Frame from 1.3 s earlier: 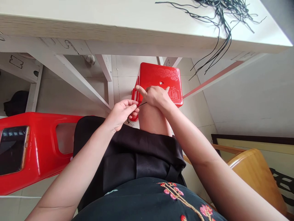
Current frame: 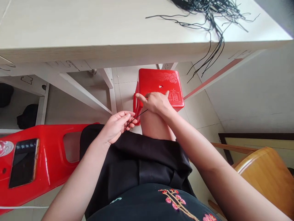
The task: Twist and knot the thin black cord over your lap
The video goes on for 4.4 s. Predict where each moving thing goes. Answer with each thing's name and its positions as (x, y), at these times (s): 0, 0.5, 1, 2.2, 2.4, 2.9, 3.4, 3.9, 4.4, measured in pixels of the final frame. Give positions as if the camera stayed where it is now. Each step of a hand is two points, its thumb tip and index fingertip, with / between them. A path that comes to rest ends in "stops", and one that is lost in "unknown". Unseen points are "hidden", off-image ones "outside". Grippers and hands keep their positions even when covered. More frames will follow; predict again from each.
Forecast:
thin black cord: (140, 114) (139, 119) (139, 118) (133, 120) (134, 119) (132, 118) stops
left hand: (133, 114)/(134, 115) (135, 125)/(133, 120) (131, 121)/(131, 122) (120, 126)/(118, 122) (119, 125)/(119, 122) (118, 126)/(117, 122) (115, 122)/(119, 122) (118, 127)/(116, 121) (115, 122)/(116, 126)

